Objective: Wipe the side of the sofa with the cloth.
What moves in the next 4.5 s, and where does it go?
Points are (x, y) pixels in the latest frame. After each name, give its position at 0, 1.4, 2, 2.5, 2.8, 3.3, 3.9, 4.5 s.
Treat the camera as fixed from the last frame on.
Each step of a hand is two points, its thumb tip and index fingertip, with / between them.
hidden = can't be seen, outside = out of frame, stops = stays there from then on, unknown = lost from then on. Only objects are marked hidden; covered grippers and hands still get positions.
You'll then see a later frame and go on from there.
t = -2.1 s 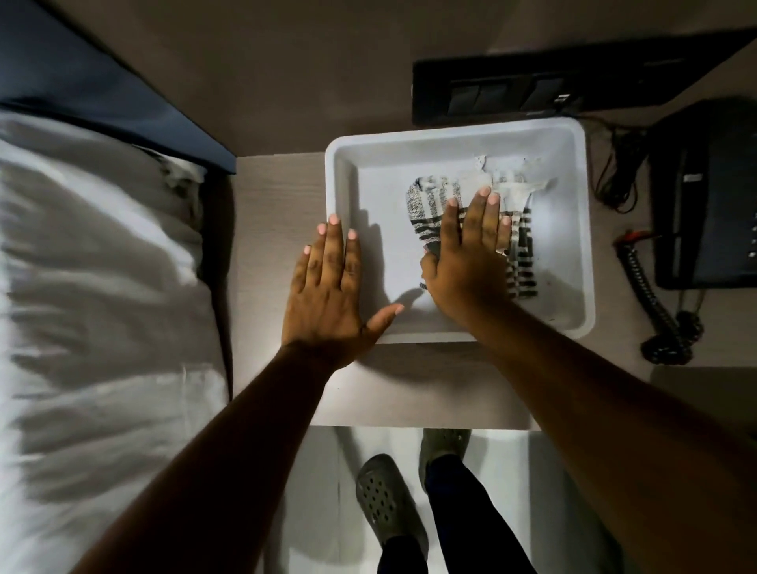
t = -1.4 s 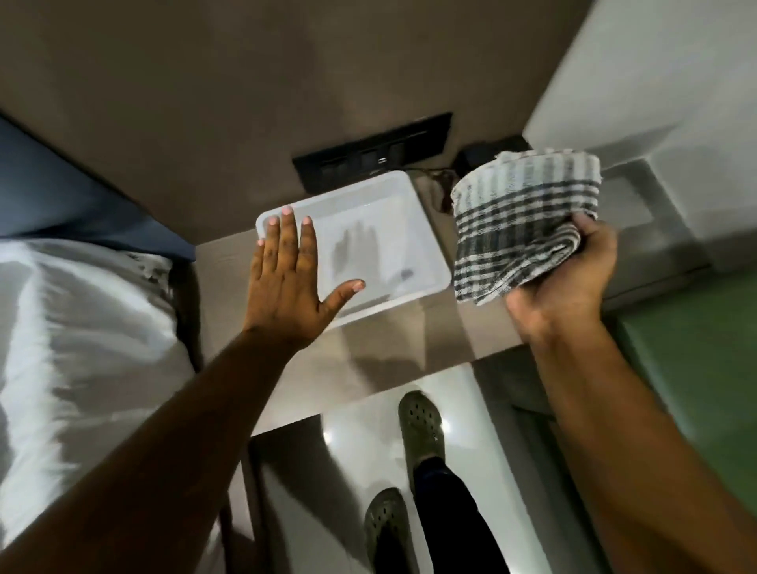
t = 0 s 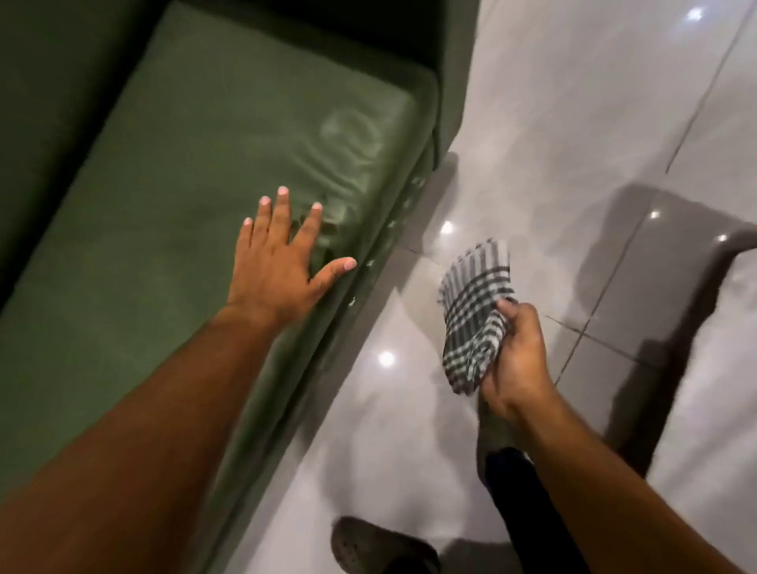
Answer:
black and white checkered cloth: (475, 314) (430, 177) (424, 174) (411, 216) (399, 230) (383, 267) (389, 263) (404, 213)
left hand: (348, 256)/(313, 203) (420, 157)/(406, 90) (418, 157)/(403, 92) (418, 159)/(404, 94) (416, 163)/(400, 95) (386, 210)/(367, 141) stops
right hand: (496, 303)/(464, 292) (438, 165)/(440, 166) (416, 165)/(426, 164) (413, 204)/(409, 208) (398, 229)/(408, 221) (370, 260)/(387, 253) (381, 257)/(396, 255) (386, 214)/(397, 203)

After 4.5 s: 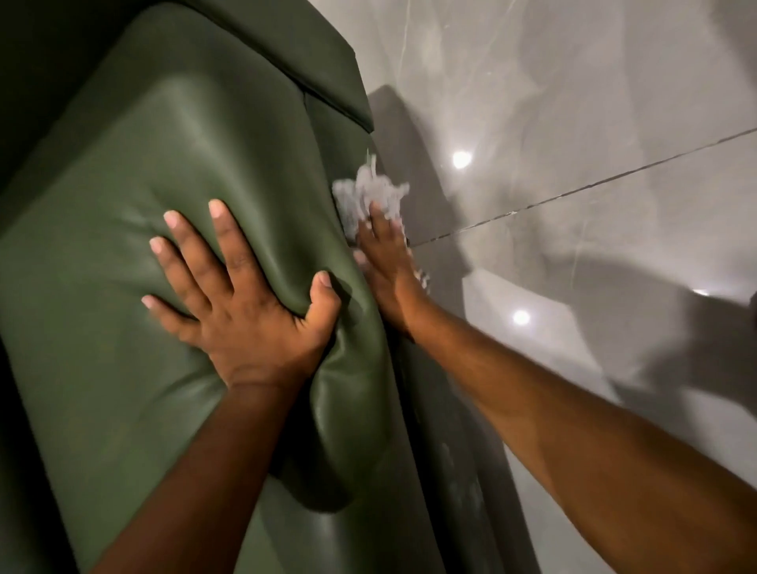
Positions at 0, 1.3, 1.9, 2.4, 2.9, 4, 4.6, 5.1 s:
black and white checkered cloth: (375, 219) (439, 414) (453, 432) (458, 414) (477, 496) (497, 565) (477, 496) (431, 401)
left hand: (322, 265)/(209, 209) (369, 389)/(264, 340) (369, 383)/(261, 341) (371, 385)/(267, 340) (388, 521)/(292, 449) outside/(319, 552) outside/(315, 543) (377, 485)/(291, 410)
right hand: (351, 247)/(358, 215) (417, 457)/(414, 397) (436, 446)/(446, 403) (442, 424)/(452, 391) (471, 500)/(455, 462) outside/(480, 527) (464, 505)/(473, 463) (409, 434)/(409, 382)

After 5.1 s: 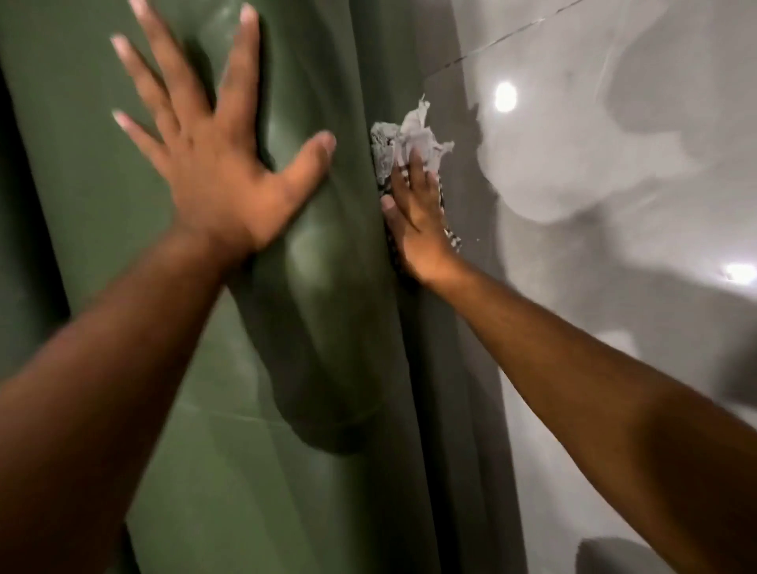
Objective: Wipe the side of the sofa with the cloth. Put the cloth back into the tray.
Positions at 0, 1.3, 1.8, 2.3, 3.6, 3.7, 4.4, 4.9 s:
black and white checkered cloth: (412, 172) outside outside hidden hidden hidden hidden outside
left hand: (326, 136)/(243, 29) (323, 30)/outside (319, 36)/outside unknown
right hand: (383, 193)/(393, 160) outside outside unknown

